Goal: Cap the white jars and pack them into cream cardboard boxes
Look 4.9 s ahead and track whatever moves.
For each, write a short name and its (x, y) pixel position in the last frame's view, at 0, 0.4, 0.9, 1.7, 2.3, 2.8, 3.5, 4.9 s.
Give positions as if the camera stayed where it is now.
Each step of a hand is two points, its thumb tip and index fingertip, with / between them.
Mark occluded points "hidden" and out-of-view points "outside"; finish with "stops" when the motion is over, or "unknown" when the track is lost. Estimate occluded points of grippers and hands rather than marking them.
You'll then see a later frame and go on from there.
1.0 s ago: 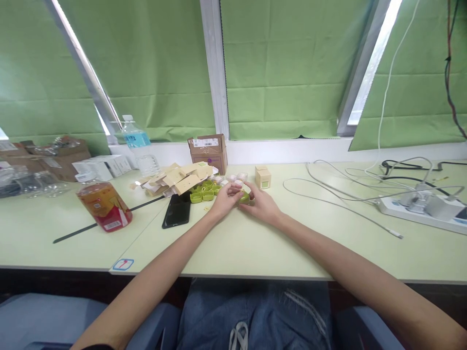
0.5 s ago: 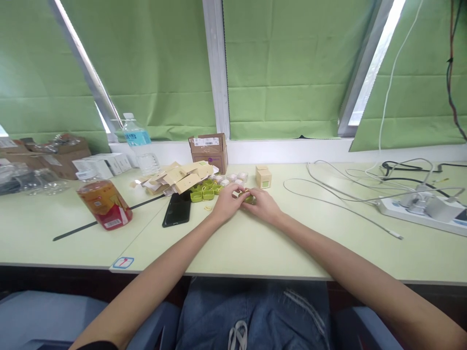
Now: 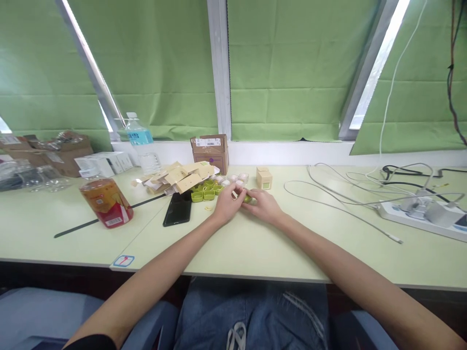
cream cardboard box with green label: (188, 182) (188, 182) (184, 176) (183, 172) (236, 183) (239, 181) (247, 184) (261, 194)
left hand: (245, 191)/(244, 194) (225, 177)/(224, 179) (199, 181)/(190, 180) (195, 170)/(179, 167) (231, 172)/(235, 175) (242, 181)/(237, 177) (243, 183)/(238, 172) (257, 202)/(255, 183)
right hand: (240, 203)/(241, 197) (246, 199)/(248, 191) (248, 200)/(249, 196) (248, 201)/(249, 189) (247, 193)/(244, 177) (247, 195)/(243, 186) (254, 189)/(249, 184) (261, 177)/(259, 185)

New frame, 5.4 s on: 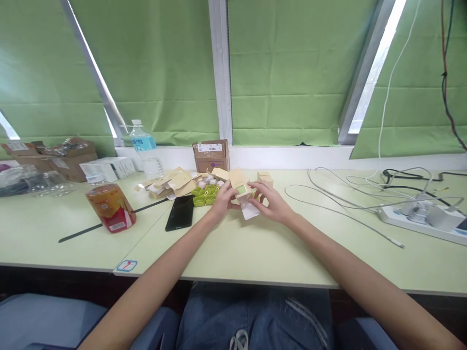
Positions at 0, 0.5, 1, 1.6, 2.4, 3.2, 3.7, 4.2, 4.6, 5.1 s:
left hand: (242, 192)/(243, 181) (248, 191)/(244, 181) (250, 195)/(245, 184) (246, 189)/(243, 185) (243, 187)/(241, 182) (247, 190)/(243, 182) (245, 189)/(245, 184) (247, 190)/(245, 191) (247, 190)/(243, 194) (245, 205)/(235, 189)
right hand: (251, 200)/(246, 187) (244, 211)/(245, 193) (248, 201)/(247, 190) (245, 197)/(251, 201) (248, 199)/(243, 199) (247, 201)/(244, 196) (247, 203)/(243, 200) (244, 205)/(245, 203) (244, 204)/(245, 201) (248, 202)/(251, 188)

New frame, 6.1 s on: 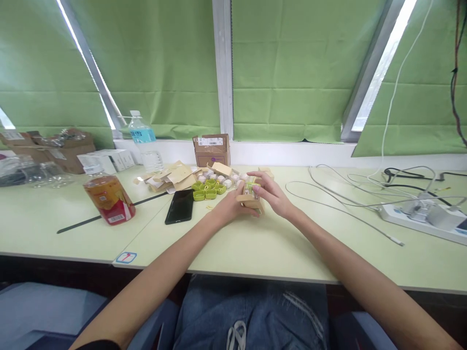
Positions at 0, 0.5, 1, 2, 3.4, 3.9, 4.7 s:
white jar with green cap: (250, 185) (259, 180) (255, 183) hidden hidden hidden hidden
cream cardboard box with green label: (250, 200) (256, 201) (253, 201) (253, 198) (252, 200) (251, 199) (269, 164)
left hand: (259, 216)/(253, 189) (265, 212)/(259, 191) (257, 204)/(247, 189) (254, 197)/(246, 195) (256, 199)/(248, 192) (252, 195)/(250, 187) (250, 196)/(248, 197)
right hand: (254, 186)/(248, 176) (261, 182)/(257, 168) (257, 186)/(253, 175) (260, 182)/(261, 197) (251, 191)/(246, 191) (254, 202)/(248, 188) (269, 168)/(275, 157)

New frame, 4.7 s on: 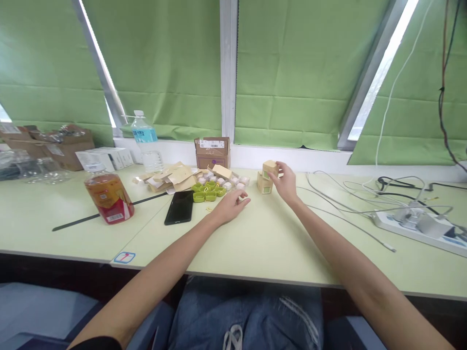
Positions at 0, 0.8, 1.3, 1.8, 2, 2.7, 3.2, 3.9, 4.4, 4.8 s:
left hand: (250, 200)/(248, 200) (244, 203)/(247, 197) (244, 204)/(246, 198) (243, 203)/(246, 198) (240, 200)/(244, 196) (231, 193)/(213, 183) (240, 203)/(237, 195) (231, 198)/(223, 188) (229, 198)/(234, 186) (229, 198)/(233, 187)
right hand: (270, 173)/(275, 163) (265, 180)/(275, 173) (264, 181)/(271, 184) (253, 197)/(259, 204) (254, 198)/(258, 203) (257, 197)/(258, 199) (257, 197)/(258, 199) (255, 188)/(256, 194) (259, 185)/(257, 187) (263, 184)/(260, 181)

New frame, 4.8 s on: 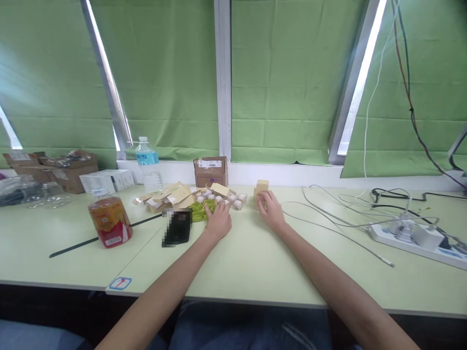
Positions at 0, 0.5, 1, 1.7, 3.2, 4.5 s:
left hand: (227, 215)/(231, 205) (228, 216)/(232, 206) (233, 217)/(238, 208) (237, 209)/(242, 202) (234, 214)/(236, 217) (235, 216)/(238, 219)
right hand: (260, 200)/(257, 197) (259, 201)/(256, 200) (250, 209)/(253, 217) (250, 211)/(247, 211) (241, 221)/(233, 203) (241, 221)/(232, 205)

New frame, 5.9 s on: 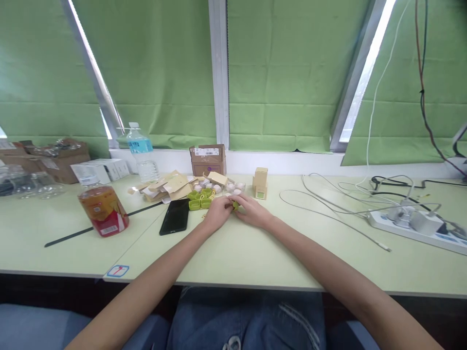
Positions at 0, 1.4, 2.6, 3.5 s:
left hand: (230, 207)/(235, 210) (235, 205)/(238, 208) (235, 203)/(236, 192) (232, 205)/(235, 202)

